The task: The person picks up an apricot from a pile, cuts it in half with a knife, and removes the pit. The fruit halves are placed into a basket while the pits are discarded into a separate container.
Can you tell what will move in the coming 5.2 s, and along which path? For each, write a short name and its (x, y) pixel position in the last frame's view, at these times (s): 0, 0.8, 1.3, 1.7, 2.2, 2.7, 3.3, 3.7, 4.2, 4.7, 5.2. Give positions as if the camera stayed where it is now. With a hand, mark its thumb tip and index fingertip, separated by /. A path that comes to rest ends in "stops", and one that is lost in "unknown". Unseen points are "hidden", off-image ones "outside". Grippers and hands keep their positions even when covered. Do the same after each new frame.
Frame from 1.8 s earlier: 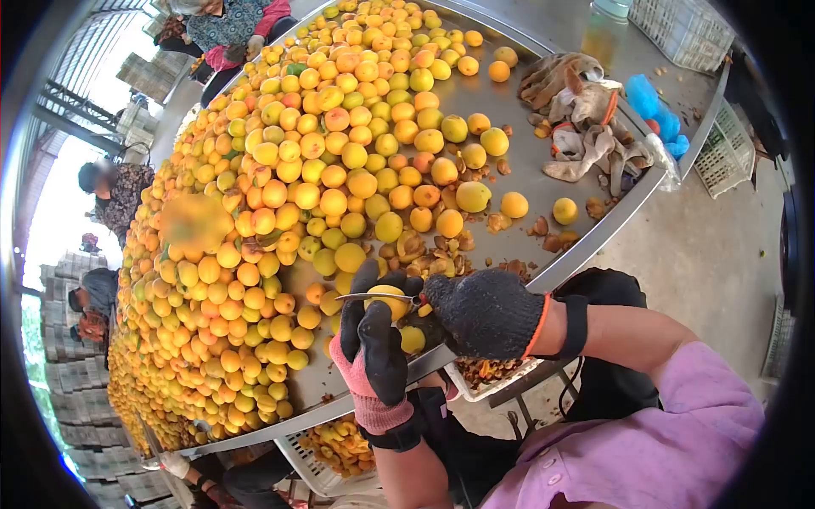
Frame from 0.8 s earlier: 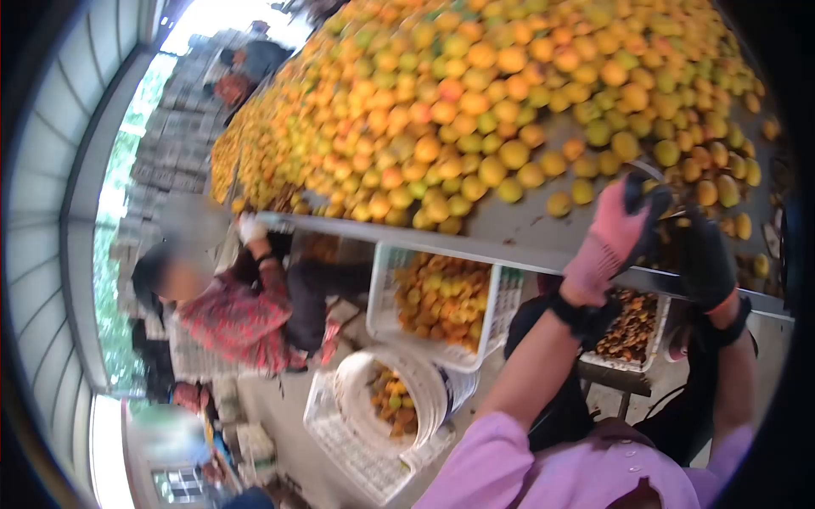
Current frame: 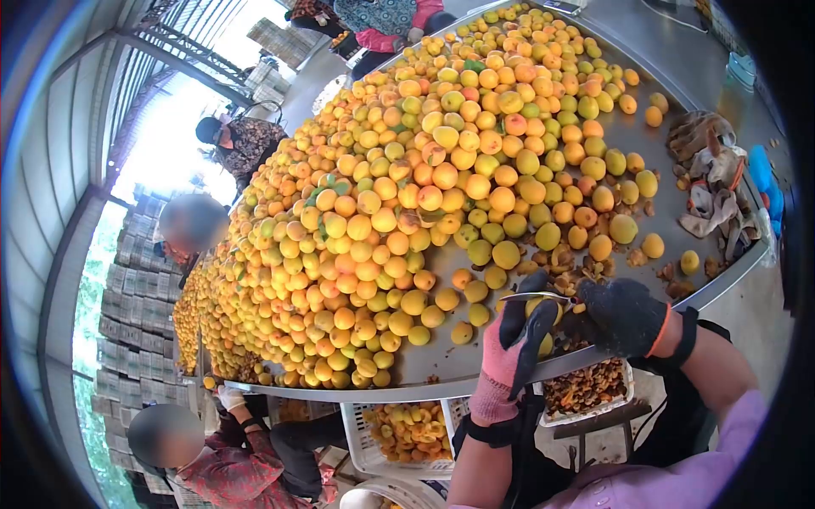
red-handled pitting knife: (565, 300) (555, 296) (568, 302) (559, 295) (580, 294) (579, 299) (573, 296) (597, 287) (623, 278) stops
yellow apricot: (541, 312) (552, 293) (549, 304) (555, 292) (570, 288) (567, 290) (544, 285) (557, 290) (589, 301) (530, 332) (465, 359)
left hand: (550, 309)/(539, 282) (555, 288)/(554, 266) (570, 294)/(558, 282) (548, 269)/(554, 264) (580, 285)/(581, 268) (586, 275)/(575, 265) (556, 289)/(542, 259) (572, 290)/(542, 251) (566, 273)/(585, 267) (491, 317)/(521, 283) (447, 351)/(441, 321)
right hand: (587, 329)/(583, 298) (568, 320)/(567, 295) (585, 331)/(588, 316) (581, 324)/(585, 299) (596, 323)/(600, 294) (601, 320)/(605, 298) (601, 315)/(602, 292) (614, 284)/(617, 254) (584, 327)/(595, 279) (523, 370)/(519, 340) (469, 345)/(483, 332)

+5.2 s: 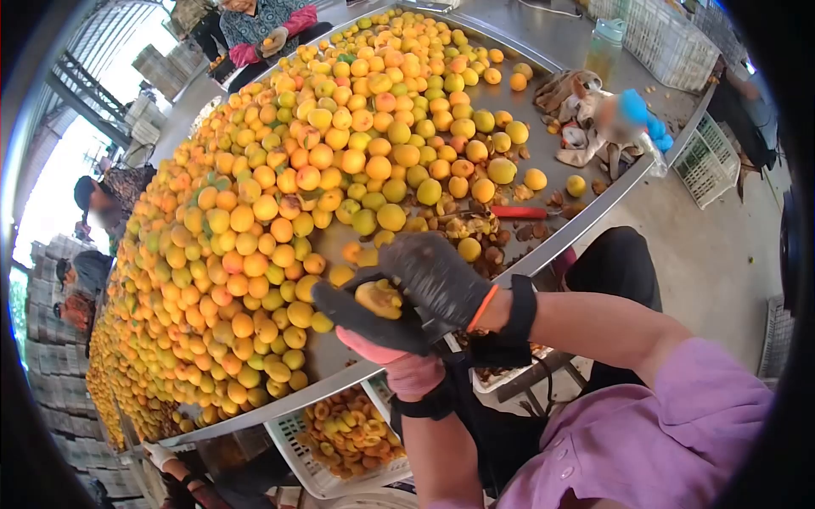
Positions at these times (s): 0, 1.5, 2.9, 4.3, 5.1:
red-handled pitting knife: (499, 211) (500, 165) (569, 173) (532, 166) (528, 200)
yellow apricot: (378, 299) (405, 232) (478, 204) (471, 216) (453, 217)
left hand: (357, 288)/(342, 270) (430, 220)/(381, 211) (487, 203)/(442, 163) (488, 206)/(450, 187) (466, 214)/(412, 179)
right hand: (378, 282)/(389, 267) (492, 189)/(495, 164) (529, 175)/(525, 177) (496, 180)/(494, 181) (496, 203)/(497, 192)

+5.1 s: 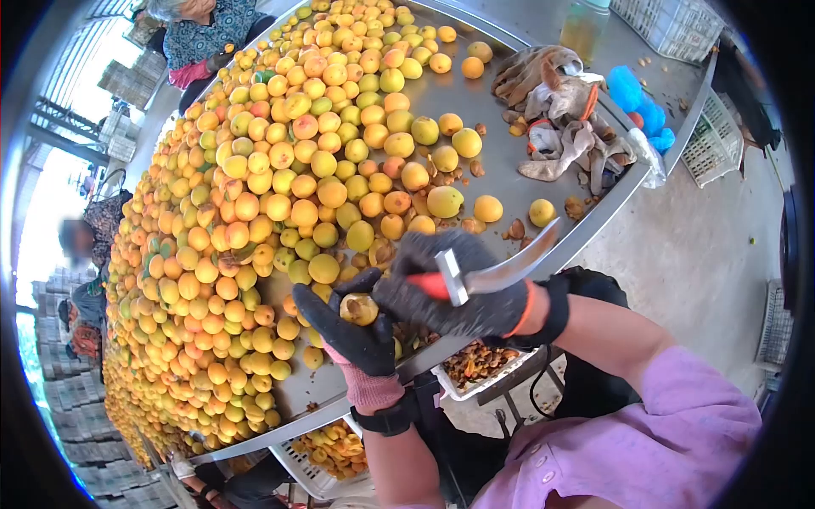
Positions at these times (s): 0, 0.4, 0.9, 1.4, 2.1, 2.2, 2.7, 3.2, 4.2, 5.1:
red-handled pitting knife: (453, 281) (370, 322) (465, 148) (425, 203) (459, 466) (527, 450) (538, 507) (574, 485) (571, 466) (539, 335)
yellow apricot: (359, 309) (346, 322) (330, 336) (251, 466) hidden hidden hidden hidden hidden hidden
yellow-green apricot: hidden hidden hidden hidden (433, 475) (440, 498) outside outside (485, 479) (519, 421)
left hand: (381, 294)/(304, 277) (335, 277)/(371, 265) (345, 321)/(306, 305) (227, 466)/(233, 437) (446, 486)/(433, 442) outside/(418, 460) outside outside/(497, 490) (504, 470)/(460, 477) (544, 413)/(527, 406)
right hand: (396, 310)/(401, 292) (388, 334)/(363, 295) (448, 181)/(457, 152) (449, 217)/(438, 196) (465, 491)/(448, 466) (510, 494)/(495, 462) outside/(537, 506) (578, 505)/(575, 486) (581, 482)/(571, 470) (549, 357)/(537, 353)

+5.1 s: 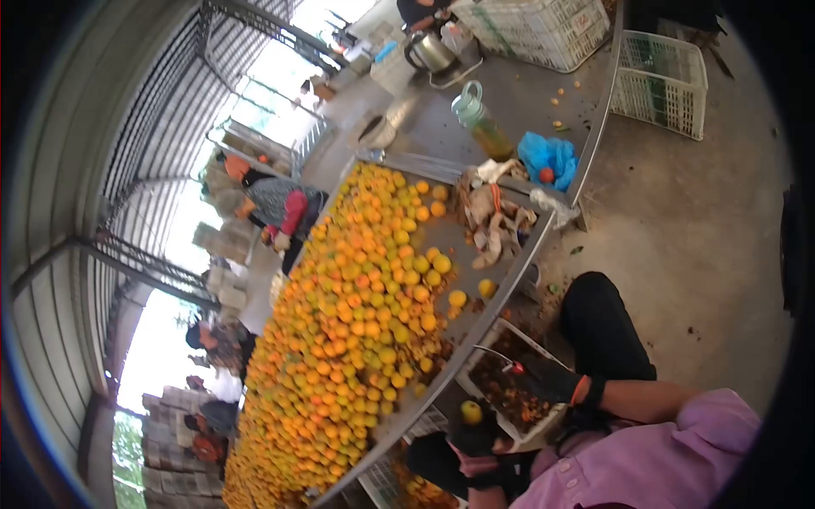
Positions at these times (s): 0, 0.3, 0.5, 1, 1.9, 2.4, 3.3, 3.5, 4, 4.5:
red-handled pitting knife: (509, 364) (494, 396) (469, 422) (446, 441) (423, 452) (441, 429) (450, 418) (442, 413) (452, 415) (448, 405)
yellow-green apricot: (471, 412) (445, 423) (448, 432) (431, 447) (399, 450) (415, 430) (420, 418) (408, 418) (424, 424) (425, 414)
left hand: (495, 409)/(474, 402) (409, 417)/(451, 399) (465, 421)/(412, 417) (421, 439)/(412, 425) (356, 456)/(393, 423) (369, 429)/(411, 401) (394, 430)/(401, 390) (381, 434)/(397, 383) (408, 432)/(417, 396) (405, 421)/(424, 399)
right hand: (520, 377)/(516, 377) (512, 415)/(501, 402) (486, 452)/(475, 434) (453, 456)/(461, 442) (429, 469)/(428, 447) (451, 453)/(454, 432) (455, 444)/(440, 414) (464, 443)/(442, 421) (482, 436)/(457, 421) (476, 417)/(469, 399)

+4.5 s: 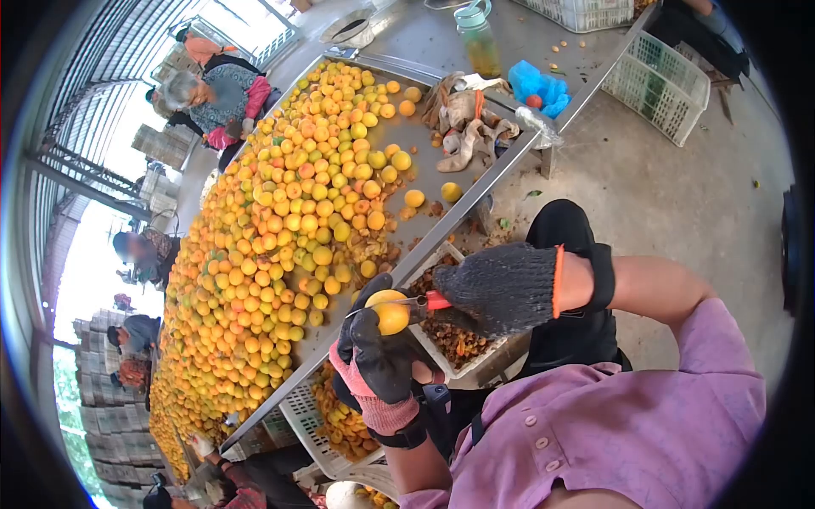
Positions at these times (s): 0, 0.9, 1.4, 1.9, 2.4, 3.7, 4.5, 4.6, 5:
red-handled pitting knife: (420, 302) (365, 275) (352, 275) (366, 293) (360, 284) (363, 283) (390, 237) stops
yellow-green apricot: (387, 312) (323, 274) (314, 258) (319, 278) (316, 274) (319, 265) (322, 266) (327, 270) (329, 281)
left hand: (363, 318)/(386, 293) (320, 275)/(323, 256) (301, 251)/(321, 244) (323, 267)/(323, 262) (320, 266)/(310, 260) (323, 252)/(327, 253) (338, 260)/(319, 249) (341, 257)/(332, 246) (354, 280)/(312, 260)
right hand: (456, 321)/(448, 295) (357, 283)/(355, 269) (351, 270)/(352, 254) (377, 310)/(352, 292) (363, 292)/(358, 268) (354, 284)/(362, 284) (355, 244)/(356, 220) (337, 267)/(324, 242) (329, 283)/(316, 266)

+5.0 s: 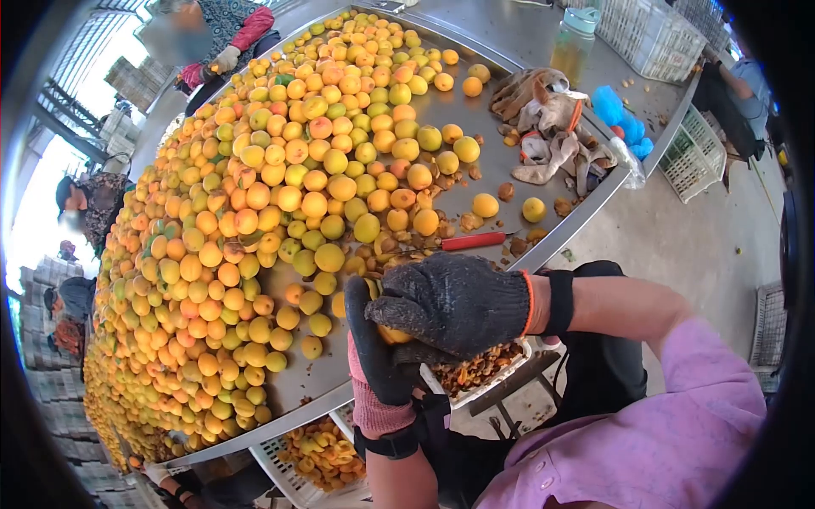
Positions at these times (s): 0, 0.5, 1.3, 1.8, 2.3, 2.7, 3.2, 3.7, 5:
red-handled pitting knife: (448, 243) (448, 243) (448, 243) (448, 243) (448, 243) (448, 243) (451, 228) (455, 210) (636, 397)
yellow-green apricot: (393, 330) hidden hidden hidden (293, 402) (246, 471) outside (376, 477) (535, 457)
yellow apricot half: hidden hidden hidden hidden (325, 366) (415, 395) hidden hidden hidden
left hand: (417, 322)/(353, 283) (299, 314)/(362, 275) (283, 433)/(302, 402) (277, 398)/(288, 362) (292, 386)/(245, 372) (215, 471)/(224, 438) outside/(279, 500) (323, 497)/(365, 425) (545, 451)/(520, 422)
right hand: (405, 339)/(386, 310) (342, 397)/(332, 367) (281, 364)/(279, 342) (290, 409)/(285, 396) (298, 355)/(310, 356) (410, 394)/(398, 377) (444, 276)/(438, 258) (503, 244)/(502, 229) (607, 439)/(607, 422)

